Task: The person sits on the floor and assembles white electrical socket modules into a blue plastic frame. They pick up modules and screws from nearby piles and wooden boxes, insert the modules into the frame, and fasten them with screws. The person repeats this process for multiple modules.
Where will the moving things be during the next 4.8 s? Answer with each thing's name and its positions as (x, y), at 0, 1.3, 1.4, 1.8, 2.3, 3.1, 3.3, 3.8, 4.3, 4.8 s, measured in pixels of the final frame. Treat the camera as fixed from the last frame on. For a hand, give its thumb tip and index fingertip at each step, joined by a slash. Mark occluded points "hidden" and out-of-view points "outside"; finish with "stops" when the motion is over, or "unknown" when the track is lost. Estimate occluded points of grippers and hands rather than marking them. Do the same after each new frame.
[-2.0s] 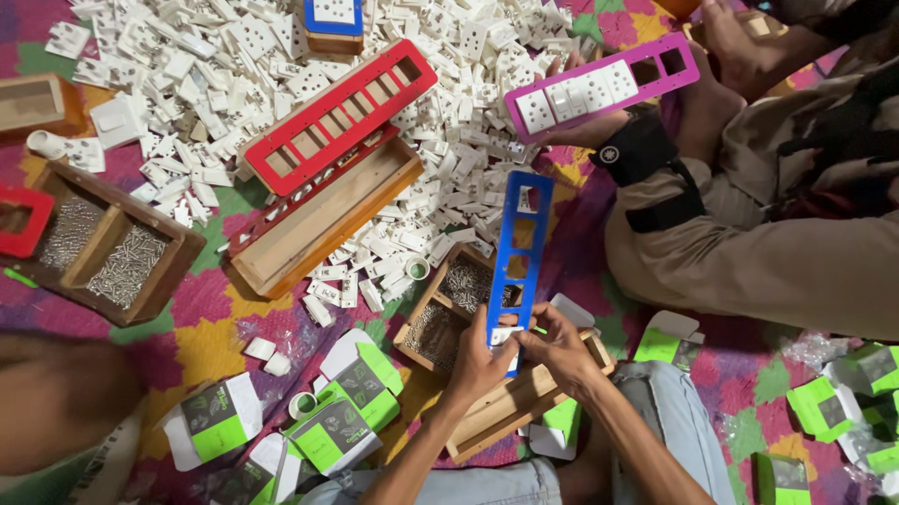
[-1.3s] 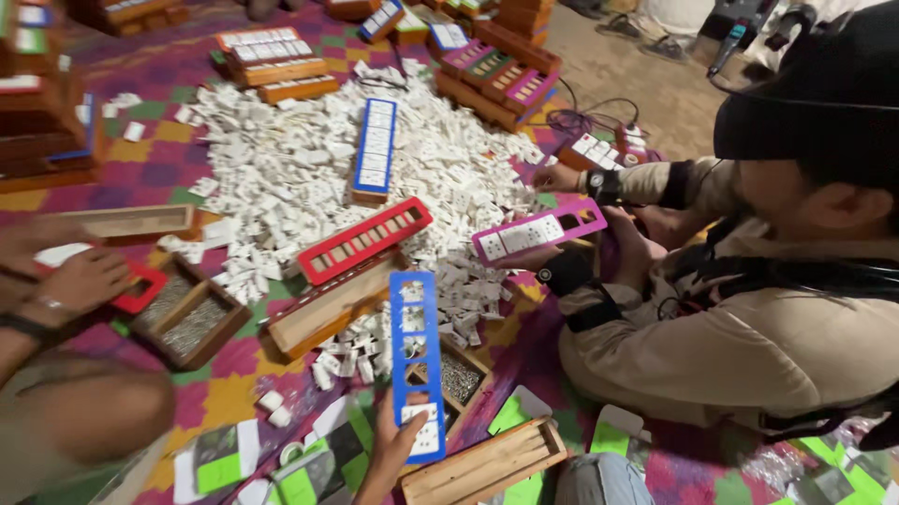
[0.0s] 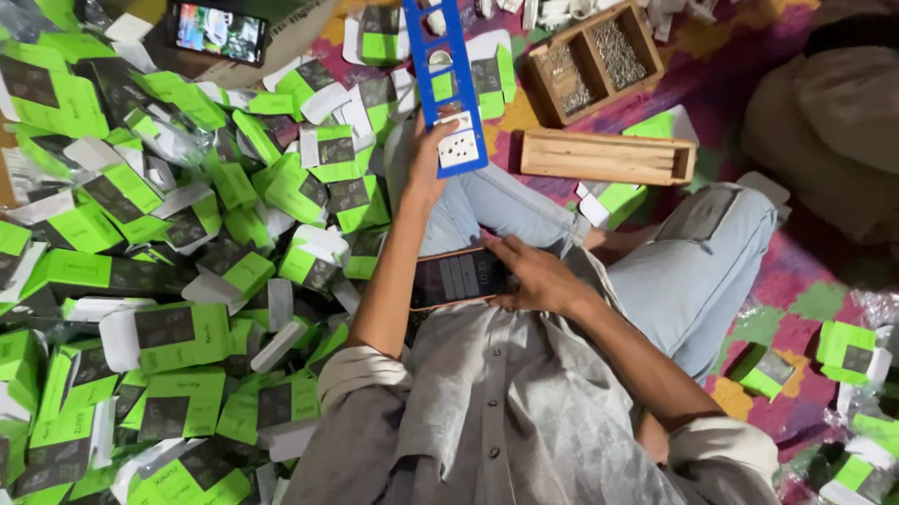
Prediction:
blue plastic switchboard frame: (441, 73) (655, 18) (658, 26) (660, 61) (663, 48) (687, 74) (679, 78) (681, 72) (615, 0) outside
left hand: (467, 91)/(458, 64) (622, 90)/(629, 54) (629, 92)/(635, 63) (629, 116)/(629, 101) (639, 104)/(639, 88) (618, 121)/(642, 101) (610, 120)/(637, 102) (617, 123)/(637, 103) (565, 49)/(591, 16) (565, 28)/(580, 4)
right hand: (491, 307)/(481, 237) (630, 101)/(637, 80) (625, 104)/(634, 87) (616, 111)/(633, 93) (630, 113)/(650, 98) (638, 140)/(637, 120) (624, 139)/(624, 116) (629, 128)/(635, 118) (647, 108)/(652, 102) (616, 74)/(615, 52)

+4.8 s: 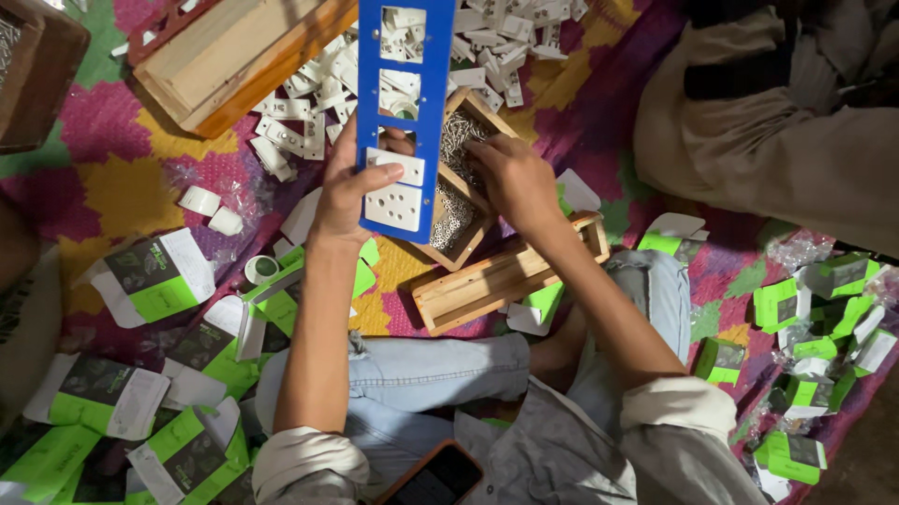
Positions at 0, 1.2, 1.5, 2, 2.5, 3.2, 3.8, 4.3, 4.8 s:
blue plastic switchboard frame: (402, 95) (501, 115) (510, 121) (520, 131) (512, 127) (481, 215) (516, 218) (324, 139) (359, 150)
left hand: (396, 169)/(397, 119) (493, 206)/(485, 175) (502, 213)/(492, 183) (508, 219)/(500, 187) (507, 217)/(494, 184) (544, 275)/(559, 233) (536, 258)/(531, 185) (248, 104)/(323, 75) (294, 107)/(373, 87)
right hand: (476, 162)/(464, 139) (528, 219)/(525, 214) (522, 215)/(523, 211) (518, 215)/(533, 198) (517, 218)/(520, 203) (581, 224)/(567, 205) (643, 175)/(620, 170) (444, 225)/(422, 204) (423, 215)/(422, 208)

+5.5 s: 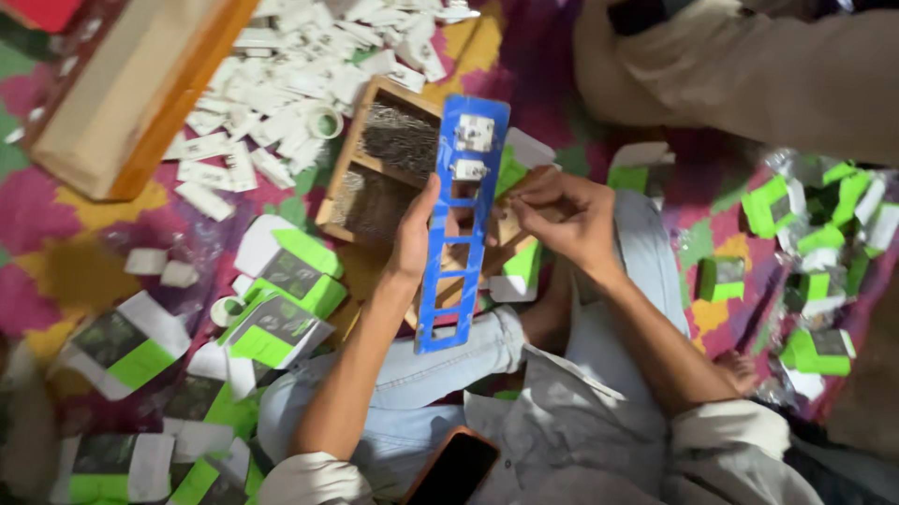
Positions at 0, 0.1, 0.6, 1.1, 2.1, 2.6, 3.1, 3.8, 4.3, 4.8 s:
left hand: (431, 173)/(480, 169) (446, 183)/(492, 182) (440, 189)/(493, 195) (447, 187)/(495, 189) (433, 181)/(489, 180) (442, 184)/(495, 187) (440, 184)/(491, 183) (428, 177)/(487, 177) stops
right hand: (519, 208)/(524, 202) (518, 205)/(520, 197) (503, 193)/(507, 178) (504, 191)/(510, 178) (495, 202)/(501, 178) (501, 191)/(506, 174) (501, 188)/(506, 174) (493, 212)/(504, 167) (492, 209)/(510, 183) (491, 208)/(505, 182)

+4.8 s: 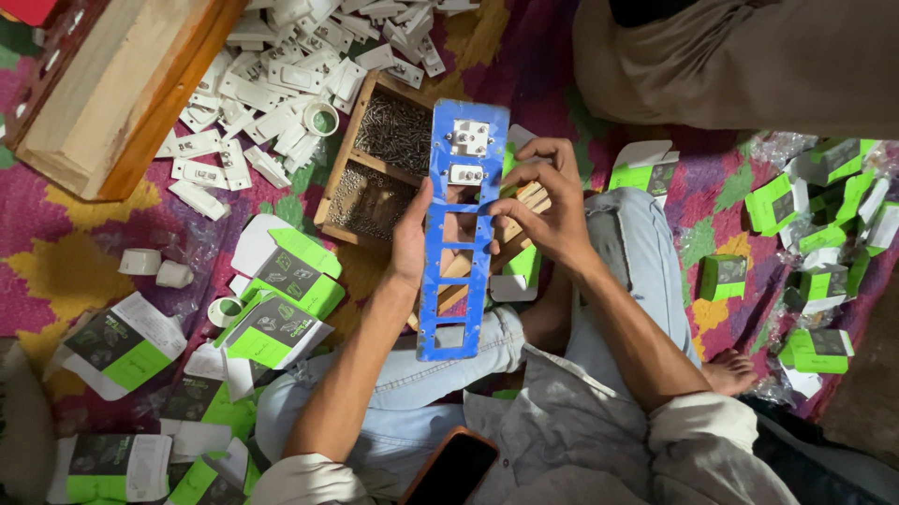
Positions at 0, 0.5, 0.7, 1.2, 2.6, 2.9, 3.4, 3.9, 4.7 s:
blue plastic switchboard frame: (461, 227) (457, 220) (475, 202) (503, 216) (503, 192) (490, 170) (481, 147) (515, 216) (507, 260)
white switch module: hidden hidden hidden hidden (374, 130) (456, 153) (443, 166) (476, 214) (480, 250)
left hand: (422, 178)/(483, 177) (413, 175)/(476, 166) (404, 199)/(447, 147) (443, 198)/(429, 142) (450, 190)/(438, 177) (429, 173)/(418, 167) (424, 166)/(417, 161) (460, 208)/(442, 198) (472, 240)/(460, 229)
right hand: (489, 208)/(503, 182) (490, 203)/(509, 169) (486, 241)/(497, 155) (520, 203)/(499, 169) (380, 152)/(369, 103) (453, 175)/(470, 130) (438, 185)/(468, 174) (472, 153)/(471, 135) (395, 129)/(399, 119)

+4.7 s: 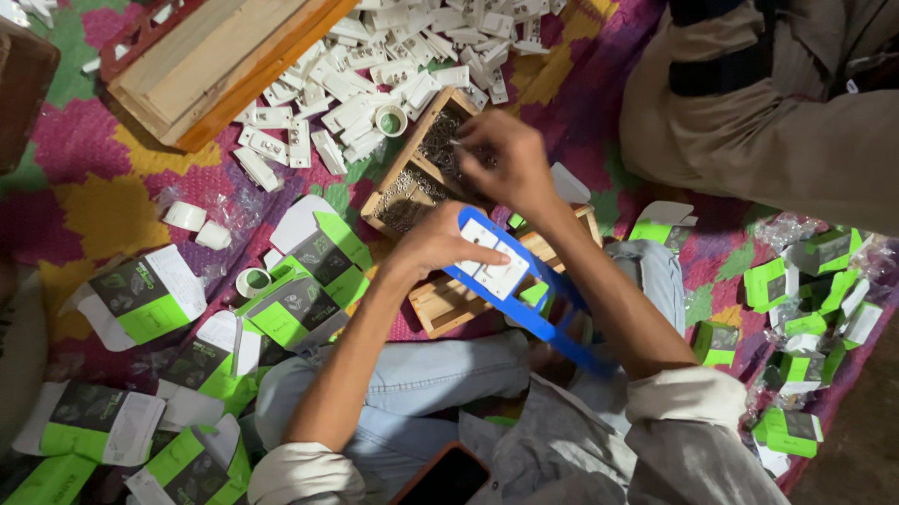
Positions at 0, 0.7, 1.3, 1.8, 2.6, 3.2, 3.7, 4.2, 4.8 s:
blue plastic switchboard frame: (531, 288) (526, 256) (533, 241) (531, 241) (531, 234) (577, 231) (338, 86) (342, 84) (385, 86)
white switch module: (507, 274) (502, 246) (501, 236) (499, 236) (497, 227) (518, 216) (353, 116) (362, 118) (398, 127)
left hand: (502, 262)/(491, 250) (493, 235)/(479, 227) (490, 226)/(476, 218) (491, 226)/(472, 218) (495, 216)/(469, 190) (519, 254)/(527, 191) (352, 150)/(351, 98) (300, 134)/(381, 99) (341, 128)/(420, 113)
right hand: (457, 145)/(463, 136) (522, 157)/(521, 149) (533, 225)/(536, 217) (521, 221)/(524, 214) (508, 212)/(508, 197) (535, 190)/(528, 178) (613, 219)/(630, 202) (423, 210)/(406, 194) (412, 208)/(403, 195)

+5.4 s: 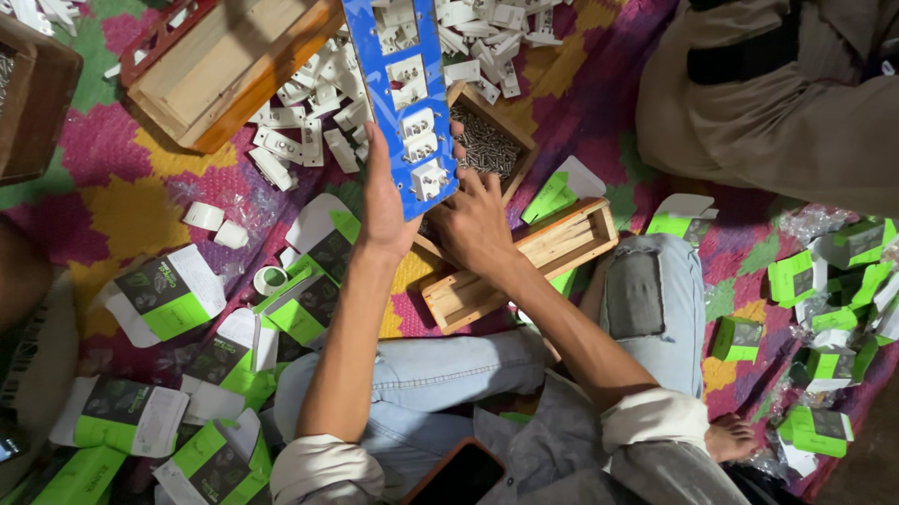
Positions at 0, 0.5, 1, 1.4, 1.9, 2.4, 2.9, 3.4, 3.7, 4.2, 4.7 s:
blue plastic switchboard frame: (405, 79) (421, 83) (515, 144) (528, 162) (523, 157) (524, 158) (522, 155) (522, 153) (523, 153) (528, 158) (500, 146)
white switch module: (417, 125) (432, 131) (510, 198) (517, 216) (516, 214) (516, 214) (516, 212) (516, 210) (516, 211) (519, 214) (500, 203)
left hand: (362, 123)/(437, 108) (380, 131)/(452, 115) (470, 187)/(525, 193) (479, 201)/(530, 220) (475, 202)/(527, 215) (475, 202)/(526, 215) (475, 199)/(528, 213) (474, 198)/(532, 213) (475, 199)/(531, 208) (478, 201)/(531, 214) (454, 190)/(511, 191)
right hand: (422, 213)/(412, 194) (453, 226)/(434, 200) (555, 230)/(555, 220) (550, 221)/(549, 205) (544, 222)/(544, 208) (541, 218)/(547, 207) (542, 216)/(548, 205) (540, 216)/(549, 207) (537, 214)/(551, 204) (532, 219)/(547, 208) (519, 242)/(534, 198)

